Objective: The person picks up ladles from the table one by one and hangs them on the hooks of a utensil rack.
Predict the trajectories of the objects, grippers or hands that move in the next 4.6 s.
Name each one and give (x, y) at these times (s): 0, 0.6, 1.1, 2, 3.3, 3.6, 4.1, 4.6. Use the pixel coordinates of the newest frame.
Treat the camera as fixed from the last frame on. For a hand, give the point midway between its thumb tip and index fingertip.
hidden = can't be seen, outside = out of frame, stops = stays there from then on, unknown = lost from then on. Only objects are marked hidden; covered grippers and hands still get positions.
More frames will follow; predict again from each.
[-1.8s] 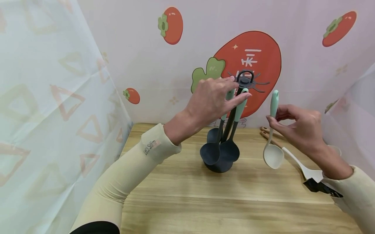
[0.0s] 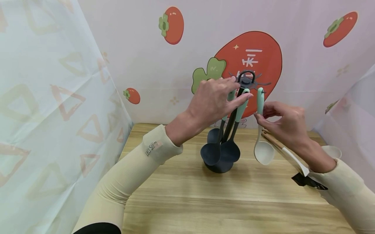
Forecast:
white ladle with mint green handle: (260, 127) (255, 124) (251, 122) (245, 120) (245, 122) stops
right hand: (256, 112) (253, 110) (249, 108) (246, 108) (244, 110) (246, 111) (253, 109) (260, 107)

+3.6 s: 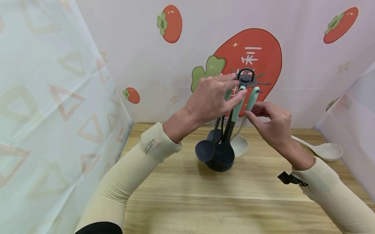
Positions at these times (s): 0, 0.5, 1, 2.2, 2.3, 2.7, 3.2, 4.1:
right hand: (246, 110) (253, 108) (260, 106) (277, 108) (278, 109) (282, 114) (285, 119) (282, 130)

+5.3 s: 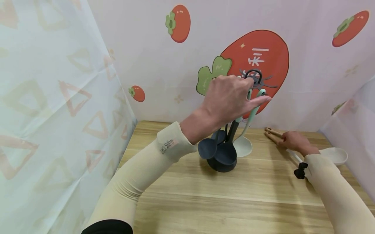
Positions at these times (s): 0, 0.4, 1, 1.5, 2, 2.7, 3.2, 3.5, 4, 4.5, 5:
white ladle with wooden handle: (294, 155) (294, 155) (294, 156) (294, 156) (294, 155) (295, 153) (298, 153) (299, 153) (301, 154) (306, 155) (311, 156)
left hand: (253, 99) (256, 96) (256, 97) (260, 93) (258, 94) (258, 93) (258, 92) (259, 91) (259, 89) (257, 91) (254, 93)
right hand: (280, 145) (279, 147) (279, 147) (279, 147) (279, 147) (279, 147) (282, 144) (284, 144) (284, 144) (288, 144) (294, 141)

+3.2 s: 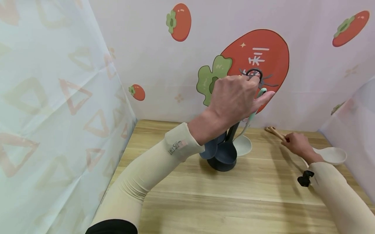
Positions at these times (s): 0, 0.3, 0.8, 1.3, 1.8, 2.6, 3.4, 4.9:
white ladle with wooden handle: (298, 153) (299, 152) (300, 154) (305, 155) (310, 156) (316, 157) (317, 155) (299, 133)
left hand: (259, 92) (259, 90) (260, 89) (257, 90) (255, 92) (252, 94) stops
right hand: (282, 144) (283, 143) (284, 144) (288, 144) (293, 140) (302, 140) (305, 135) (294, 117)

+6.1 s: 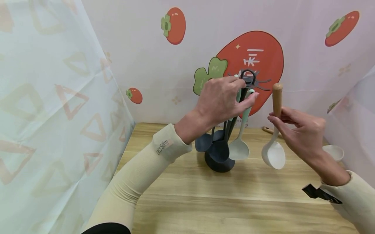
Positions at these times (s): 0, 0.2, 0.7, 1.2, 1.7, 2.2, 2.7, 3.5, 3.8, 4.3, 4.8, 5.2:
white ladle with wooden handle: (276, 128) (274, 126) (269, 124) (263, 122) (259, 120) (255, 118) (253, 118) (251, 120) (252, 121) stops
right hand: (269, 113) (267, 112) (262, 111) (257, 108) (254, 107) (251, 105) (250, 106) (249, 108) (250, 108) (251, 109) (259, 109) (265, 111)

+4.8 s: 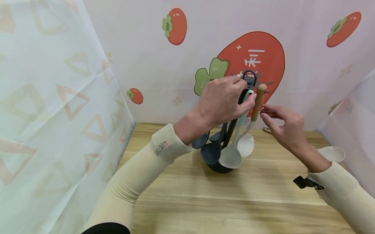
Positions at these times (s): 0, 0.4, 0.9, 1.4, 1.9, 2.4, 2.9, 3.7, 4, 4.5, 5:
right hand: (260, 110) (266, 112) (272, 110) (284, 109) (294, 111) (295, 119) (292, 125) (288, 135) (286, 138) (285, 142) (286, 142)

